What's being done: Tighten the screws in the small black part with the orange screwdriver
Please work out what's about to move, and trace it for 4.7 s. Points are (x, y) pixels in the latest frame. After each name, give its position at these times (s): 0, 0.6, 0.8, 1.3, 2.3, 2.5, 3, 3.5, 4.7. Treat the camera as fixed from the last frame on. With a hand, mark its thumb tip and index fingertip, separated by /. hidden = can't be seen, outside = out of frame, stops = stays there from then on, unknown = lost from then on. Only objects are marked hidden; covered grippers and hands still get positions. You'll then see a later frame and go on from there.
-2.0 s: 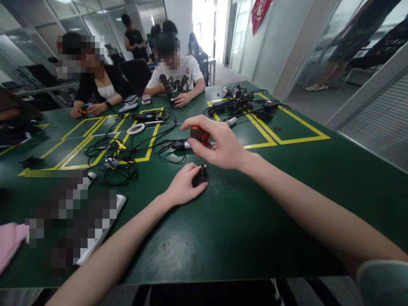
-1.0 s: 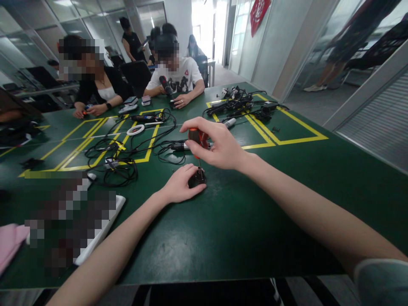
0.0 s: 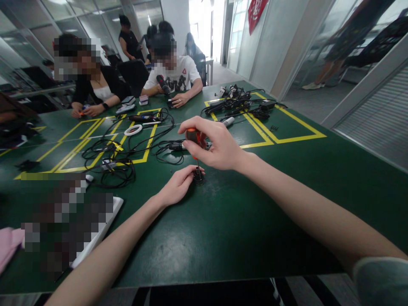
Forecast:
left hand: (195, 172)/(204, 174) (192, 175)/(203, 175) (191, 174)/(201, 176) (191, 174)/(202, 176) (190, 175)/(199, 177) (189, 176)/(199, 176) (189, 176)/(199, 177) (190, 176)/(199, 177) (183, 167)/(183, 169)

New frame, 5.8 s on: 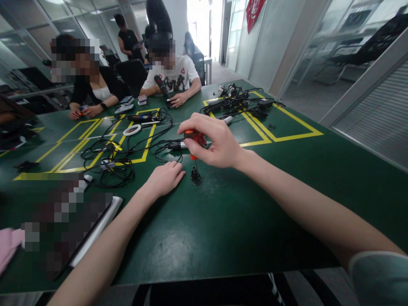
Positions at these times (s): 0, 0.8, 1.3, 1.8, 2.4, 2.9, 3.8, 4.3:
left hand: (184, 172)/(179, 175) (193, 169)/(196, 170) (196, 171)/(200, 170) (197, 170)/(202, 171) (202, 184)/(203, 169) stops
right hand: (185, 141)/(179, 139) (185, 141)/(178, 138) (186, 140)/(178, 138) (178, 143)/(186, 138) (180, 141)/(182, 139) (182, 142)/(180, 138) (184, 143)/(173, 133) (184, 143)/(173, 133)

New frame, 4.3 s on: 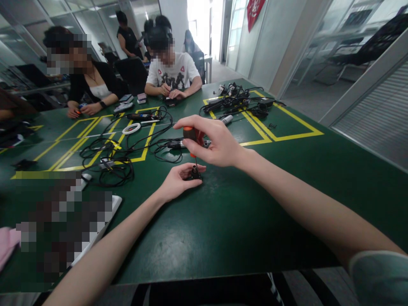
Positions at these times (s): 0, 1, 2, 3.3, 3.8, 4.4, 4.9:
orange and black screwdriver: (191, 143) (194, 143) (193, 143) (197, 144) (196, 143) (196, 144) (200, 142)
left hand: (204, 184)/(204, 170) (202, 182)/(204, 171) (203, 183)/(197, 173) (205, 184)/(205, 174) (203, 184)/(197, 174) (203, 183)/(202, 173) (193, 179)/(204, 171)
right hand: (184, 142)/(173, 132) (179, 147)/(180, 137) (185, 141)/(179, 137) (189, 133)/(173, 134) (187, 136)/(175, 135) (188, 131)/(183, 137) (190, 126)/(189, 135)

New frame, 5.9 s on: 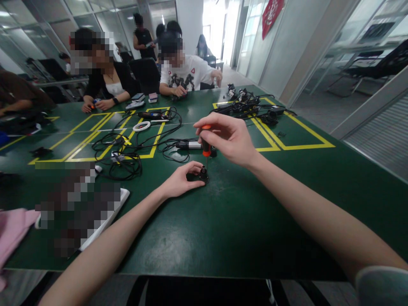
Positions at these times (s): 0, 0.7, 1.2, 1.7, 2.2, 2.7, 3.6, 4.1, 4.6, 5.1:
orange and black screwdriver: (207, 144) (209, 145) (212, 143) (211, 142) (215, 142) (211, 143) (209, 143) (210, 142) (217, 137) (216, 136)
left hand: (205, 184)/(205, 171) (205, 184)/(204, 170) (205, 183)/(207, 172) (205, 183)/(205, 171) (205, 184)/(205, 171) (206, 185)/(207, 175) (206, 185)/(207, 173) (206, 184)/(207, 174) (209, 185)/(211, 175) (207, 182)/(210, 178)
right hand: (199, 134)/(194, 131) (198, 136)/(200, 135) (206, 130)/(197, 139) (206, 127)/(201, 124) (216, 123)/(211, 126) (209, 117)/(206, 135) (207, 122)/(204, 139) (207, 122)/(207, 139) (214, 112)/(210, 133) (213, 113)/(209, 139)

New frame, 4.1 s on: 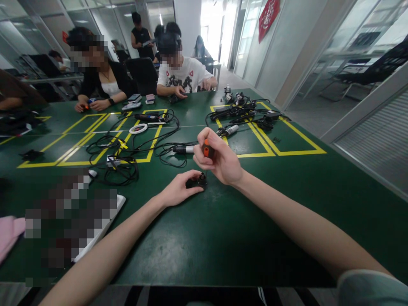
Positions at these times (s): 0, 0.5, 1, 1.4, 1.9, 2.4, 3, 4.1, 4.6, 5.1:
orange and black screwdriver: (208, 152) (215, 147) (214, 146) (215, 148) (213, 147) (212, 146) (210, 148) (217, 150) stops
right hand: (205, 134)/(205, 148) (212, 123)/(207, 143) (211, 124)/(207, 149) (211, 124)/(208, 145) (214, 116)/(207, 148) (213, 117)/(205, 145) (207, 130)/(204, 147) (211, 131)/(214, 145) (212, 121)/(212, 151) (215, 118)/(213, 152)

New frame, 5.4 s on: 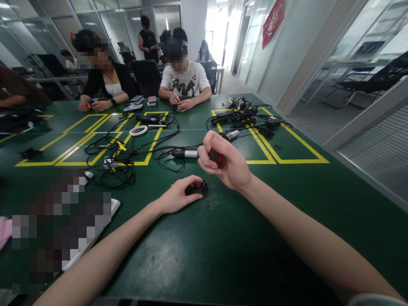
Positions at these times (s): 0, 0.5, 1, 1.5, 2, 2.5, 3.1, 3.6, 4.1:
right hand: (208, 138)/(213, 154) (212, 135)/(213, 151) (215, 132)/(211, 157) (209, 133)/(206, 164) (209, 136)/(206, 161) (211, 137)/(209, 154) (208, 139)/(209, 153) (213, 134)/(206, 151) (213, 128)/(208, 160)

